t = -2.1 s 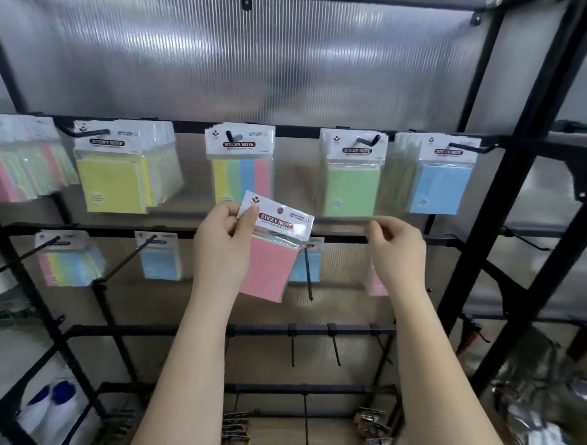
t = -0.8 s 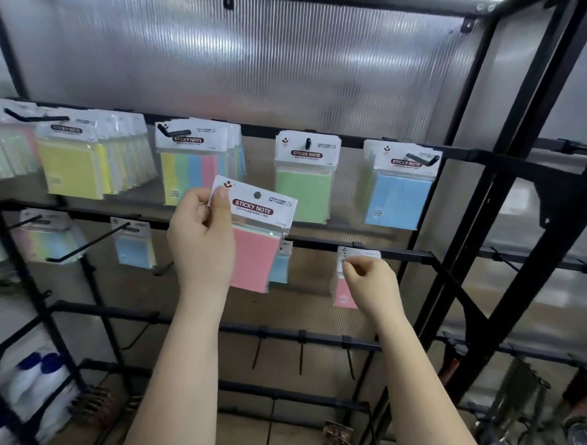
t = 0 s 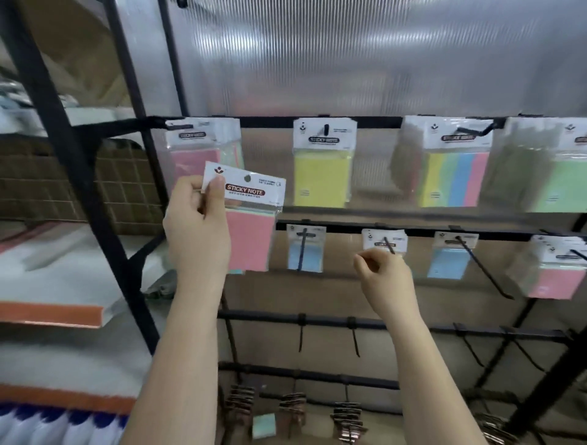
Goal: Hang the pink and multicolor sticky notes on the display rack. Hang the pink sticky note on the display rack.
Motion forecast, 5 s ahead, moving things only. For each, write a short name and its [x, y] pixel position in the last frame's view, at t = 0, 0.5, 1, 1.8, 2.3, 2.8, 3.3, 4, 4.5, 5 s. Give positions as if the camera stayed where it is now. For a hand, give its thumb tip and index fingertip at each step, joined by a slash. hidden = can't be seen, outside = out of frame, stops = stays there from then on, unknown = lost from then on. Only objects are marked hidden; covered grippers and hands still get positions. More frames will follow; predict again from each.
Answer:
pink sticky note pack: [246, 220] [171, 165] [175, 166] [200, 163] [194, 161] stops
blue sticky note pack: [305, 250] [305, 250] [305, 250] [305, 250] [305, 250] [302, 249] [301, 248] [301, 250] [294, 253] [311, 275]
left hand: [215, 172]/[218, 190] [137, 112]/[137, 132] [144, 122]/[143, 140] [174, 141]/[170, 148] [177, 209]/[180, 213] [194, 223]/[197, 226] [196, 228]/[198, 229] [199, 227]/[201, 228] [198, 229]/[200, 232] [212, 239]/[212, 249]
right hand: [358, 254]/[350, 256] [308, 246]/[303, 245] [302, 235]/[297, 235] [317, 240]/[316, 236] [318, 242]/[331, 239] [316, 245]/[328, 247] [313, 244]/[327, 246] [316, 243]/[327, 244] [308, 237]/[308, 254] [317, 248]/[322, 257]

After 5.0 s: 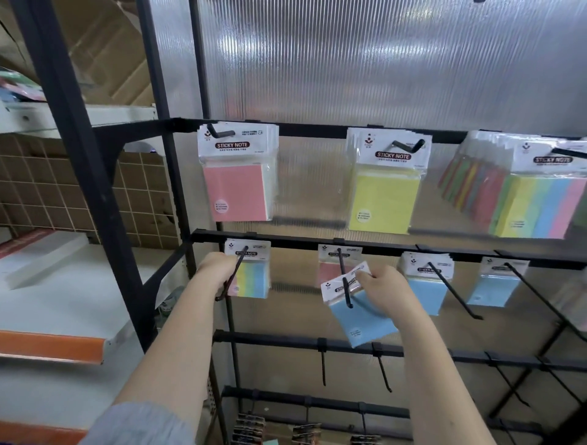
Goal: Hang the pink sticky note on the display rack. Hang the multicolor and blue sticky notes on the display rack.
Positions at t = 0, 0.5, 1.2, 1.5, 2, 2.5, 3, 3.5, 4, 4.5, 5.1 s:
blue sticky note pack: [358, 307] [373, 324] [358, 303] [355, 294] [401, 325] [567, 333] outside outside outside outside outside
multicolor striped sticky note pack: [248, 270] [252, 272] [231, 296] [213, 328] [236, 351] [358, 323] [579, 321] outside outside outside outside
left hand: [236, 258]/[236, 270] [245, 255]/[234, 273] [215, 267]/[220, 276] [202, 281]/[206, 289] [222, 292]/[228, 311] [340, 259]/[345, 290] [573, 257]/[563, 280] outside outside outside outside
right hand: [361, 274]/[370, 286] [361, 271]/[382, 286] [368, 250]/[390, 278] [376, 261]/[386, 277] [415, 286]/[462, 323] outside outside outside outside outside outside

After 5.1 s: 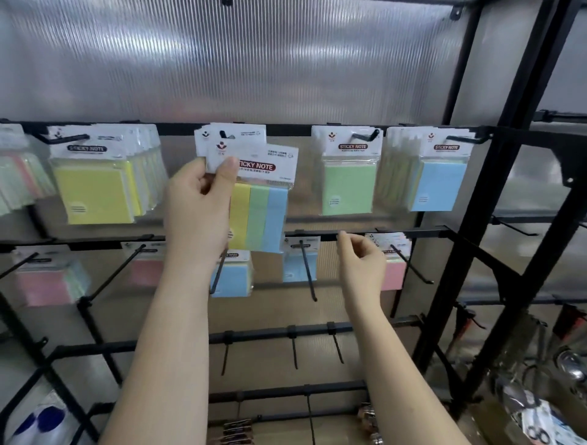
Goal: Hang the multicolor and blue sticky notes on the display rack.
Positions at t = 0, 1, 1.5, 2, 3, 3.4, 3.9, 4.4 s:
multicolor striped sticky note pack: [254, 199] [228, 175] [235, 175] stops
blue sticky note pack: [231, 273] [231, 273] [231, 273] [231, 273] [221, 270] [218, 273] [210, 293] [218, 319]
pink sticky note pack: [145, 264] [145, 264] [145, 264] [145, 264] [145, 264] [145, 264] [152, 264] [142, 279]
left hand: [229, 152]/[239, 175] [207, 128]/[203, 161] [219, 134]/[195, 158] [203, 155]/[192, 166] [86, 260]/[89, 266] [99, 260]/[102, 265] [126, 253]/[122, 251] [126, 258]/[134, 262]
right hand: [342, 232]/[336, 240] [293, 249]/[289, 266] [286, 256]/[283, 275] [276, 260]/[272, 277] [241, 259]/[239, 260] [237, 258]/[239, 266] [238, 266]/[231, 285] [238, 276]/[236, 289]

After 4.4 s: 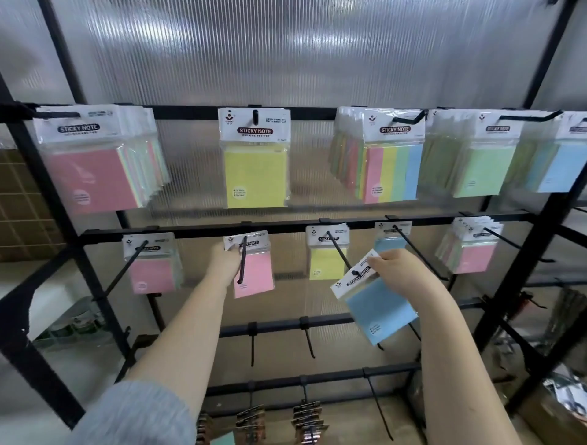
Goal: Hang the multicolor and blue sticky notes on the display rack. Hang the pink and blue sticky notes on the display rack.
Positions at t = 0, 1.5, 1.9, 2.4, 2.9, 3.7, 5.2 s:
blue sticky note pack: [374, 298] [247, 264] [236, 271] [243, 267] [273, 272] [524, 290] outside
pink sticky note pack: [250, 265] [43, 184] [57, 172] [104, 161] [76, 158] hidden hidden
left hand: [235, 244]/[241, 249] outside/[5, 143] [3, 96]/[25, 122] [65, 115]/[46, 115] [110, 190]/[107, 190] [348, 257]/[359, 259] [446, 213]/[447, 217]
right hand: [373, 258]/[381, 270] [267, 212]/[258, 242] [252, 222]/[257, 247] [264, 218]/[261, 248] [291, 221]/[291, 255] [555, 249]/[535, 272] outside

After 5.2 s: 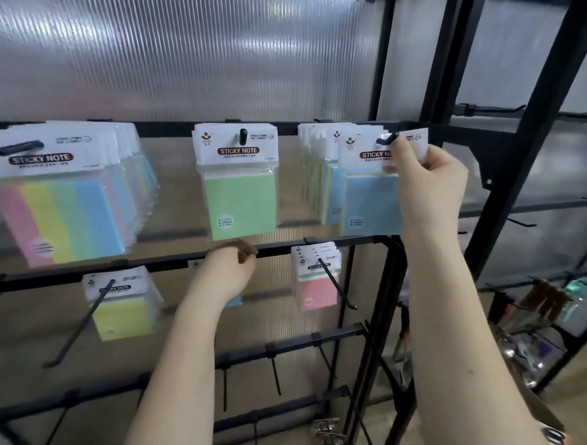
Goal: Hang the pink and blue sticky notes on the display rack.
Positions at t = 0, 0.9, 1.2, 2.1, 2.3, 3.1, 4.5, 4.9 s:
blue sticky note pack: [378, 184] [355, 177] stops
pink sticky note pack: [317, 279] [317, 279] [317, 279] [322, 294] [337, 304] [375, 318] [405, 272] [434, 272]
blue sticky note pack: [229, 295] [229, 295] [229, 295] [229, 295] [229, 295] [218, 285] [226, 343] [318, 245]
left hand: [251, 249]/[258, 253] [198, 282]/[208, 277] [202, 286]/[212, 281] [198, 288]/[208, 283] [208, 283]/[217, 279] [204, 282]/[196, 279] [186, 291]/[198, 315] [306, 190]/[311, 204]
right hand: [395, 134]/[390, 167] [399, 187]/[393, 187] [357, 259]/[349, 253] [332, 275]/[332, 290] [346, 281]/[350, 297] [357, 266]/[357, 290] [417, 223]/[410, 247] [447, 222]/[444, 245]

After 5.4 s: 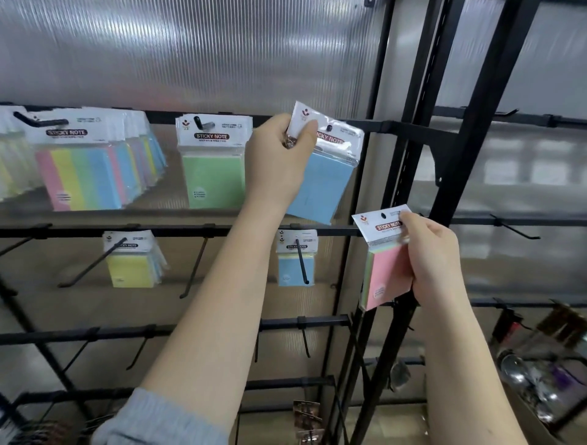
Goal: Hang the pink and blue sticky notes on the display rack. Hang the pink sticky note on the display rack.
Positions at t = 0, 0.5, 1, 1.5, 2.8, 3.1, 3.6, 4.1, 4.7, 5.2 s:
pink sticky note pack: [387, 259] [378, 253] [354, 252] [204, 260] outside outside outside outside stops
left hand: [312, 122]/[300, 151] [305, 129]/[287, 149] [257, 159]/[258, 167] [34, 235]/[48, 243] outside outside outside outside outside outside
right hand: [402, 213]/[391, 231] [391, 211]/[386, 228] [366, 206]/[356, 230] [208, 230]/[207, 246] outside outside outside outside outside outside

